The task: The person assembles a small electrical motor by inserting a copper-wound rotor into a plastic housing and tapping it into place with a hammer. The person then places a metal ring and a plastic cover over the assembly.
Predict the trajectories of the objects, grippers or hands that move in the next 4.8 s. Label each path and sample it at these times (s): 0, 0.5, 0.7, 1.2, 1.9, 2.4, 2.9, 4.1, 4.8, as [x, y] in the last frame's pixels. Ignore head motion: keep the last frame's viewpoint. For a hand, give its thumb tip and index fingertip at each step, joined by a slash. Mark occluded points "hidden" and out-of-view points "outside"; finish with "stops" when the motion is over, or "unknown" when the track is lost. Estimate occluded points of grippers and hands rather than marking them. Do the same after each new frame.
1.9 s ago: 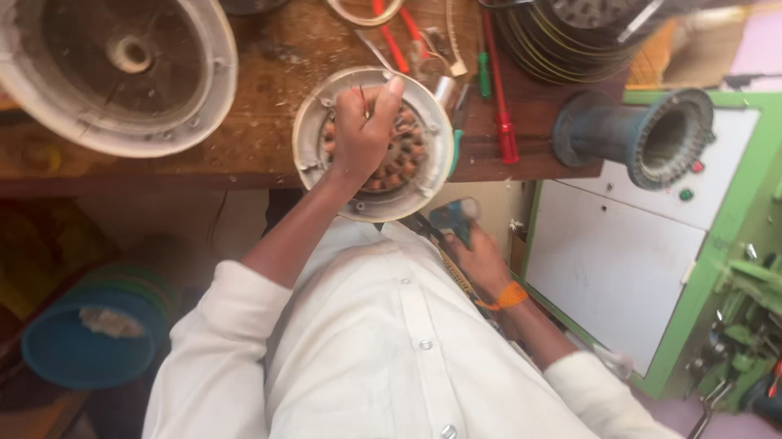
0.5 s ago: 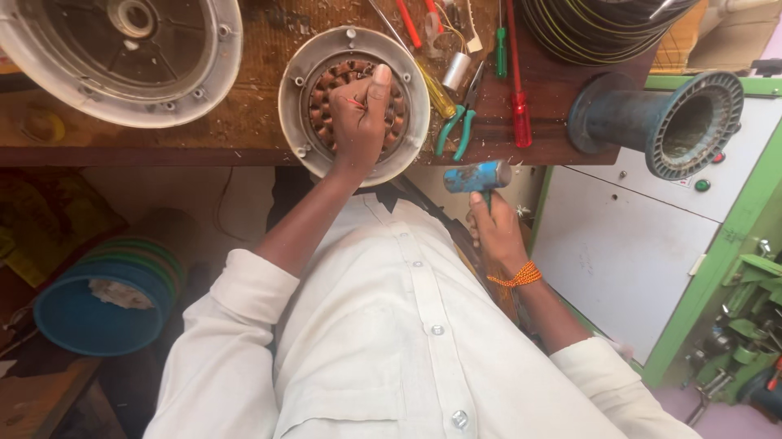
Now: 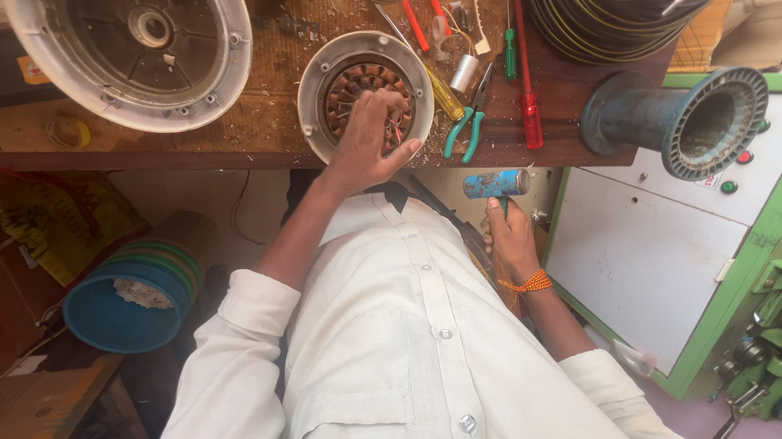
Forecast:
blue-headed hammer with wooden handle: [497, 187] [482, 162] [460, 148] [724, 263] [528, 164] [714, 244] [740, 242] [679, 200] [560, 172]
copper-wound rotor with shaft: [368, 102] [375, 104] [374, 106] [379, 95] [385, 103] [365, 88] [375, 101] [356, 103] [354, 93]
small round cream motor housing: [365, 100] [375, 100] [372, 103] [378, 91] [384, 102] [362, 85] [372, 97] [353, 98] [350, 88]
left hand: [414, 133]/[400, 104] [413, 84]/[401, 105] [414, 90]/[400, 110] [414, 78]/[383, 108] [422, 100]/[401, 113] [410, 82]/[405, 99] [422, 87]/[416, 105] [378, 74]/[360, 114] [396, 55]/[380, 103]
right hand: [491, 197]/[489, 216] [471, 180]/[475, 177] [453, 173]/[467, 157] [564, 190]/[582, 150] [505, 151]/[528, 131] [525, 175]/[537, 154] [716, 238]/[614, 201] [636, 227]/[628, 189] [503, 180]/[520, 157]

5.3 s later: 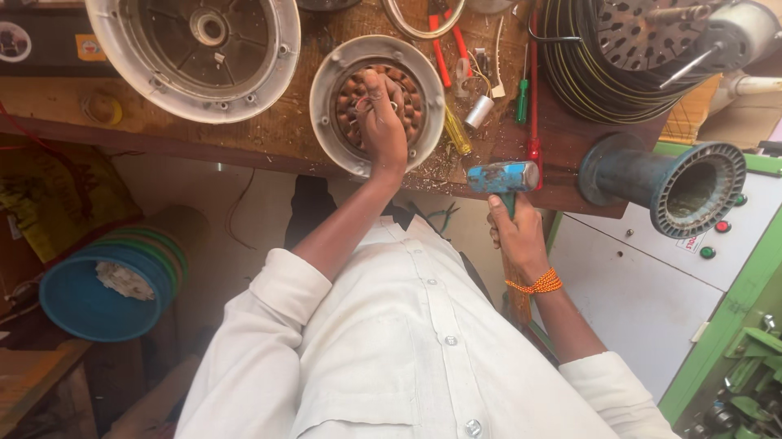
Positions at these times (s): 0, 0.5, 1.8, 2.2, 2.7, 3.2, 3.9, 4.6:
blue-headed hammer with wooden handle: [503, 182] [501, 211] [484, 226] [545, 224] [691, 295] [629, 218] [692, 329] [494, 207]
copper-wound rotor with shaft: [379, 109] [398, 111] [398, 144] [403, 117] [401, 107] [400, 111] [403, 111] [395, 115]
small round cream motor housing: [376, 106] [397, 108] [397, 143] [401, 114] [399, 104] [398, 109] [400, 107] [395, 114]
left hand: [367, 78]/[393, 114] [435, 124]/[422, 127] [457, 89]/[447, 122] [457, 103]/[442, 128] [440, 90]/[436, 115] [436, 87]/[423, 118] [435, 88]/[418, 108] [421, 89]/[411, 111]
right hand: [493, 200]/[494, 204] [491, 224]/[490, 229] [475, 209]/[492, 201] [527, 223]/[532, 226] [637, 273]/[619, 242] [570, 247]/[555, 238] [619, 283]/[592, 257] [486, 218]/[484, 239]

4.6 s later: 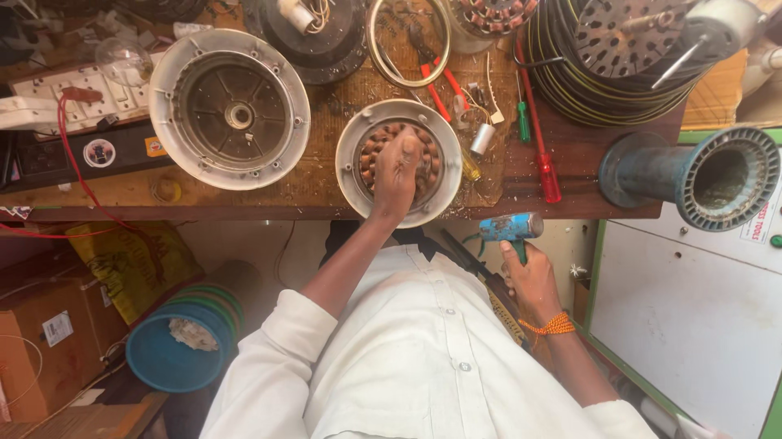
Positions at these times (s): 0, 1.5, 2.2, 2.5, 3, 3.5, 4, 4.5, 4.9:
blue-headed hammer with wooden handle: [511, 230] [555, 210] [513, 211] [517, 221] [502, 228] [590, 254] [689, 303] [521, 216] [524, 219]
copper-wound rotor with shaft: [398, 165] [403, 149] [398, 167] [396, 150] [397, 149] [405, 146] [401, 152] [396, 161] [392, 157]
small round cream motor housing: [398, 163] [400, 148] [395, 165] [394, 149] [396, 148] [402, 144] [398, 149] [395, 161] [390, 155]
left hand: [416, 140]/[413, 158] [420, 122]/[422, 144] [404, 138]/[413, 171] [422, 149]/[420, 147] [435, 149]/[419, 158] [440, 128]/[444, 143] [443, 144]/[435, 163] [407, 146]/[414, 149] [435, 175]/[422, 172]
right hand: [504, 243]/[506, 263] [553, 250]/[543, 246] [500, 231]/[507, 238] [503, 237]/[507, 248] [489, 247]/[498, 244] [512, 242]/[521, 219] [576, 265]/[565, 239] [513, 237]/[510, 252] [516, 232]/[511, 245]

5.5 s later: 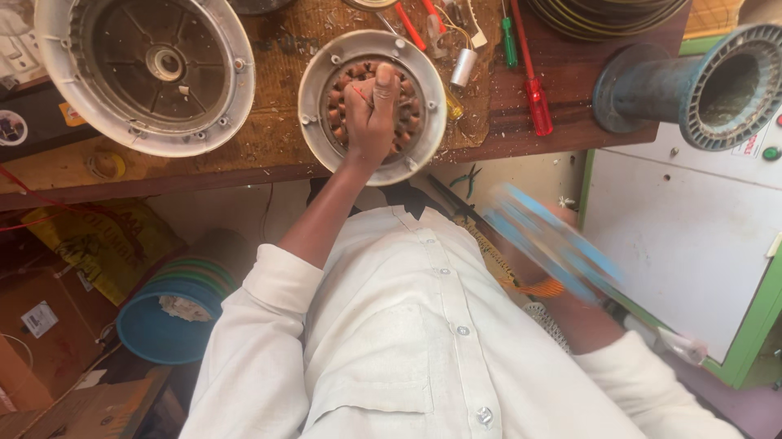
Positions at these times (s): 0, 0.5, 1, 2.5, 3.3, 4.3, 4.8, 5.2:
blue-headed hammer with wooden handle: [550, 244] [660, 238] [515, 204] [502, 181] [505, 185] [510, 156] [529, 102] [500, 80]
copper-wound rotor with shaft: [374, 109] [375, 94] [367, 120] [367, 124] [352, 106] [363, 125] [231, 253] [233, 276]
small round cream motor housing: [373, 107] [374, 93] [365, 120] [365, 120] [349, 103] [324, 96] stops
left hand: [389, 85]/[385, 105] [380, 53]/[381, 99] [407, 108]/[391, 126] [399, 108]/[383, 129] [318, 109]/[315, 93] [278, 115]/[325, 140] [77, 282]/[140, 327] [103, 315]/[157, 355]
right hand: [475, 207]/[492, 197] [567, 230]/[564, 196] [494, 226]/[501, 203] [491, 190]/[492, 195] [492, 198]/[497, 204] [497, 179]/[504, 161] [514, 93]/[516, 108] [512, 72]/[519, 64]

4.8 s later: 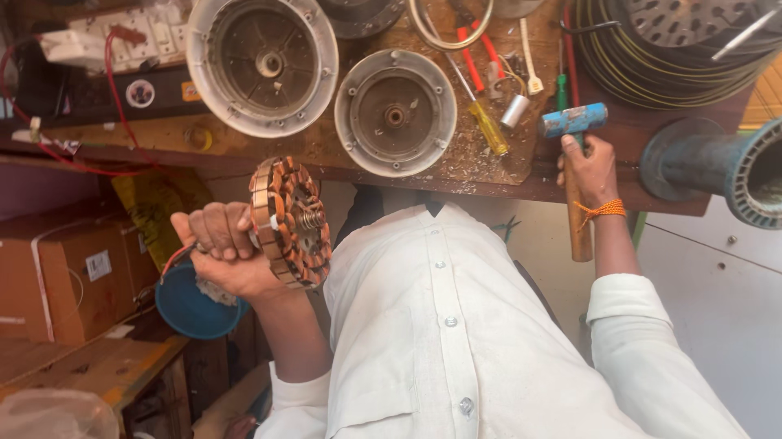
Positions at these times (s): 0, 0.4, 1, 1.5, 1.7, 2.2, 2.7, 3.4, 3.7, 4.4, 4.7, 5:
blue-headed hammer with wooden handle: [575, 137] [560, 111] [564, 132] stops
copper-wound rotor with shaft: [291, 222] [287, 242] [296, 234] [304, 211] [311, 208] [273, 198] [288, 212] [281, 213] [291, 197] [333, 186] [318, 178] [327, 180]
left hand: [177, 209]/[212, 256] [185, 242]/[215, 286] [186, 237]/[212, 275] [188, 197]/[216, 239] [192, 188]/[221, 231] [149, 183]/[179, 229] [136, 189]/[185, 242] [129, 193]/[179, 245] [161, 178]/[190, 215] [203, 152]/[220, 125] [189, 145]/[192, 93] [202, 152]/[199, 108]
right hand: [563, 138]/[564, 153] [564, 119]/[572, 114] [494, 129]/[490, 130] [369, 208]/[360, 187] [335, 222]/[327, 188] [407, 175]/[406, 165] [351, 217]/[345, 186] [287, 226]/[291, 210] [306, 198]/[304, 193] [361, 185]/[343, 205] [366, 204]/[364, 180] [342, 204]/[345, 178]

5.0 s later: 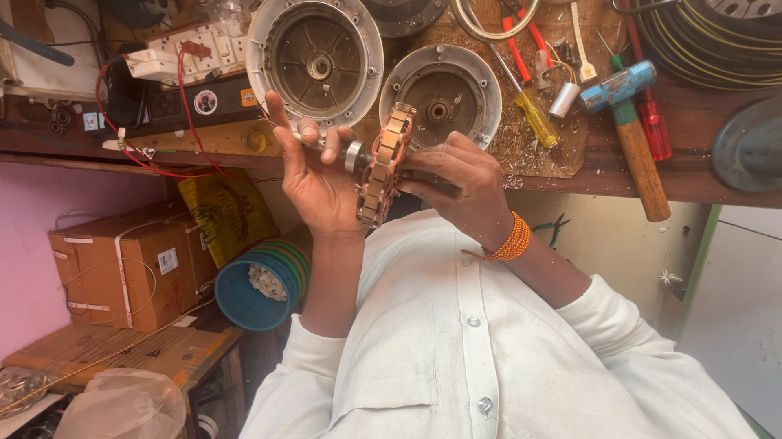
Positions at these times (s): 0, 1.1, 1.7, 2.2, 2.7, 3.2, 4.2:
copper-wound rotor with shaft: [386, 165] [311, 212] [310, 208] [365, 176] [428, 149] [467, 91] [482, 107]
small round cream motor housing: [440, 107] [440, 107] [440, 107] [447, 104] [547, 143] [588, 153] [644, 128]
left hand: [274, 138]/[271, 96] [186, 227]/[176, 206] [182, 207]/[165, 176] [307, 157]/[325, 144] [450, 147]/[461, 141] [490, 96]/[492, 78] [518, 161]/[512, 134]
right hand: [403, 188]/[407, 161] [439, 120]/[430, 104] [435, 117]/[436, 107] [490, 118]/[515, 102] [601, 130]/[607, 125] [651, 177]/[632, 169] [611, 165]/[573, 157]

